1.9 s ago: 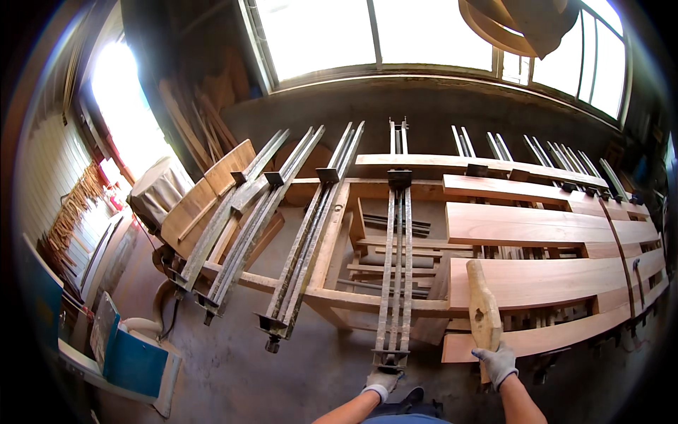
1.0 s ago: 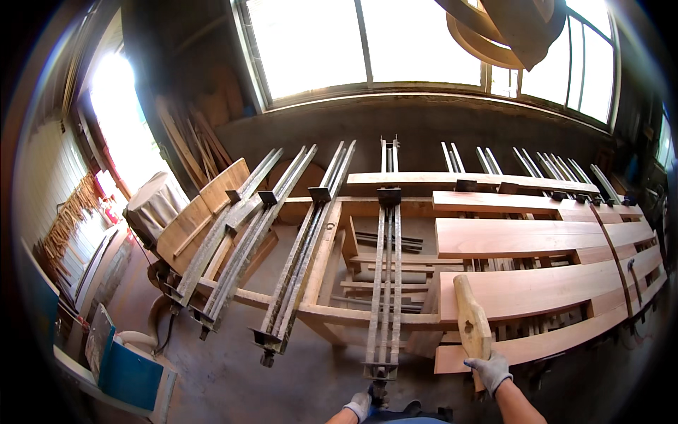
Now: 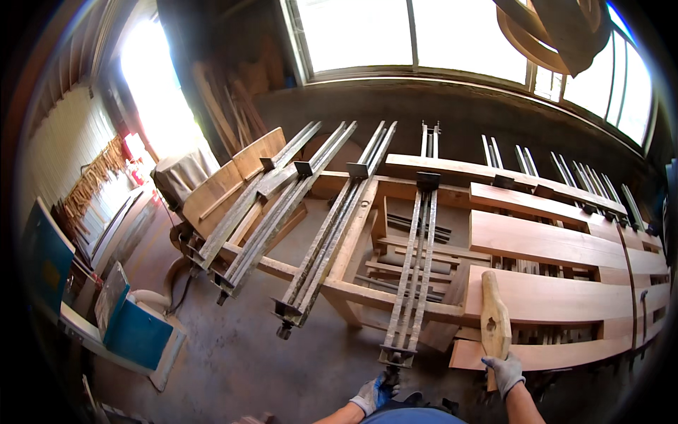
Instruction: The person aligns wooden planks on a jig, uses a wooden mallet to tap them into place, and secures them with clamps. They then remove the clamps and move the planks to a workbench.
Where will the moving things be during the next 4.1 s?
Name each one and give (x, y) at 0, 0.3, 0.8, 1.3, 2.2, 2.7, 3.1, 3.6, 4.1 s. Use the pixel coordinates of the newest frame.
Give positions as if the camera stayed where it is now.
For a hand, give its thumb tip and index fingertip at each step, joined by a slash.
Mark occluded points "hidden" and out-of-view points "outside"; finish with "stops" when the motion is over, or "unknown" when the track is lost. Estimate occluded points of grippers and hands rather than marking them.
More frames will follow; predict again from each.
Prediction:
wooden clamp wrench with square hole: (495, 322) (495, 322) (494, 324) (493, 324) (525, 326) stops
left hand: (387, 373)/(397, 375) (386, 374)/(389, 376) (383, 373)/(395, 380) (382, 375)/(395, 376) (369, 374)/(374, 374) (373, 382)/(383, 381) (368, 339)/(373, 333) (414, 272)/(398, 261) (417, 277)/(409, 260)
right hand: (487, 360)/(492, 356) (485, 359)/(489, 357) (484, 360)/(490, 358) (483, 361)/(489, 360) (495, 366)/(508, 359) (382, 387)/(400, 383) (378, 370)/(389, 365) (375, 373)/(387, 373) (370, 368)/(382, 373)

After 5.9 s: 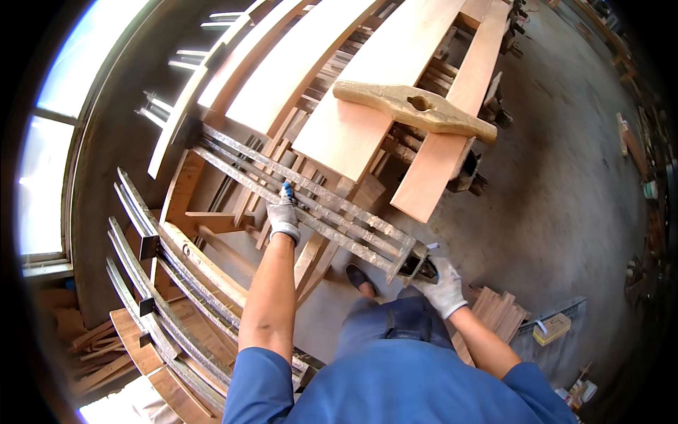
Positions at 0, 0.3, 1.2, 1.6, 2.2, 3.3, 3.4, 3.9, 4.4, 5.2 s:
left hand: (282, 183)/(287, 192) (278, 184)/(285, 192) (294, 182)/(281, 193) (289, 182)/(285, 191) (293, 175)/(261, 201) (281, 181)/(256, 205) (279, 182)/(253, 205) (289, 176)/(262, 198) (287, 177)/(261, 200) (279, 176)/(265, 198)
right hand: (420, 270)/(428, 259) (430, 257)/(421, 258) (439, 245)/(428, 252) (428, 265)/(426, 258) (420, 280)/(431, 262) (420, 264)/(414, 274) (419, 262)/(407, 274) (423, 261)/(412, 266) (422, 256)/(405, 266) (408, 272)/(416, 274)

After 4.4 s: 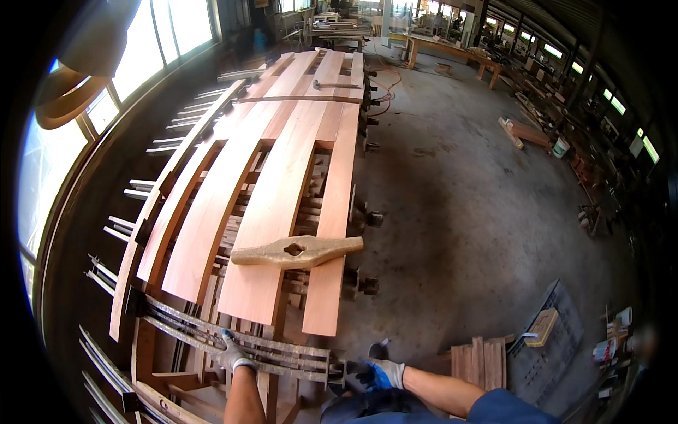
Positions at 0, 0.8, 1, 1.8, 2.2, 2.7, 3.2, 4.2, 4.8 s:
right hand: (359, 358)/(351, 370) (352, 374)/(362, 373) (351, 367)/(351, 381) (353, 373)/(356, 372) (354, 373)/(357, 371) (350, 372)/(355, 372) (355, 378)/(350, 375) (358, 361)/(353, 366) (359, 358)/(355, 370)

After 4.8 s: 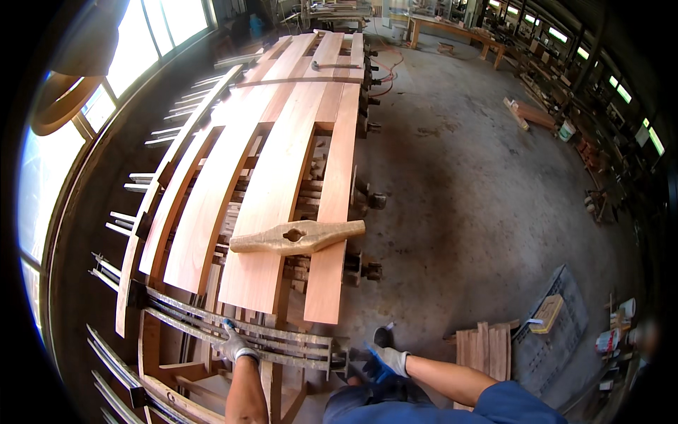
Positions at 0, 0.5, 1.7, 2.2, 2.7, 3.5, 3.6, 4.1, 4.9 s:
left hand: (228, 321)/(216, 343) (226, 321)/(214, 345) (234, 316)/(222, 326) (237, 317)/(222, 345) (238, 317)/(221, 344) stops
right hand: (364, 345)/(360, 357) (362, 352)/(361, 354) (371, 339)/(362, 352) (368, 353)/(368, 349) (373, 346)/(373, 343) (375, 338)/(369, 361) (375, 341)/(369, 356) (375, 339)/(372, 357) (367, 348)/(367, 353)

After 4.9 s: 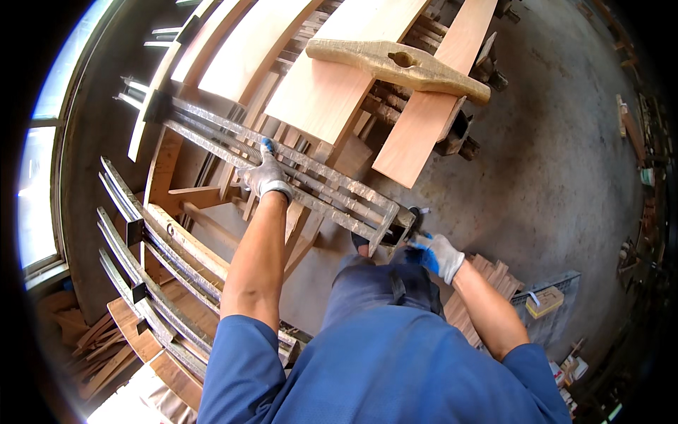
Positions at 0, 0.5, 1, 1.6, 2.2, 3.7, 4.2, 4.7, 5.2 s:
wooden clamp wrench with square hole: (400, 65) (400, 65) (400, 65) (400, 65) (400, 65) (400, 65) (400, 65) (399, 64) (481, 214)
long steel bar clamp: (263, 162) (262, 160) (263, 164) (263, 154) (263, 158) (263, 147) (261, 161) (259, 159) (267, 156)
right hand: (414, 230)/(408, 235) (420, 231)/(405, 246) (432, 219)/(413, 243) (420, 237)/(423, 235) (413, 246)/(424, 227) (449, 215)/(426, 235) (425, 228)/(434, 206) (442, 92)/(450, 73) (443, 259)/(450, 249)

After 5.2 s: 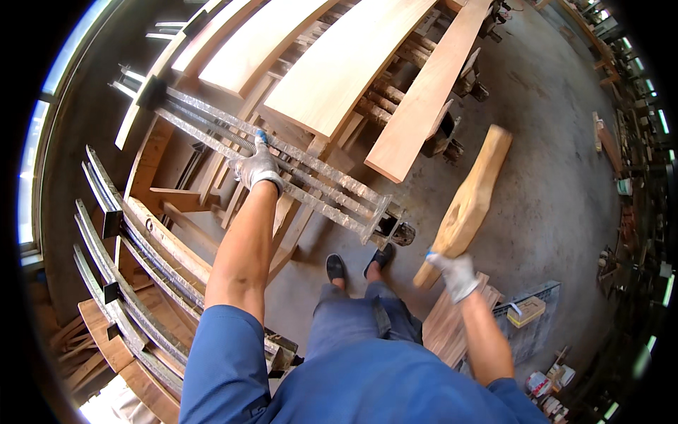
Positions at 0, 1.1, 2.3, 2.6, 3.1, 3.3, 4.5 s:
wooden clamp wrench with square hole: (466, 209) (414, 224) (415, 230) (402, 230) (403, 244) (409, 231) (401, 251)
left hand: (266, 132)/(234, 164) (258, 137)/(235, 161) (256, 140)/(229, 167) (255, 141)/(227, 161) (261, 137)/(234, 168) (261, 138)/(228, 167) (268, 137)/(233, 168)
right hand: (430, 256)/(435, 248) (427, 224)/(425, 214) (460, 191)/(411, 197) (404, 239)/(371, 248) (433, 244)/(387, 272) (407, 247)/(373, 263) (460, 231)/(416, 255)

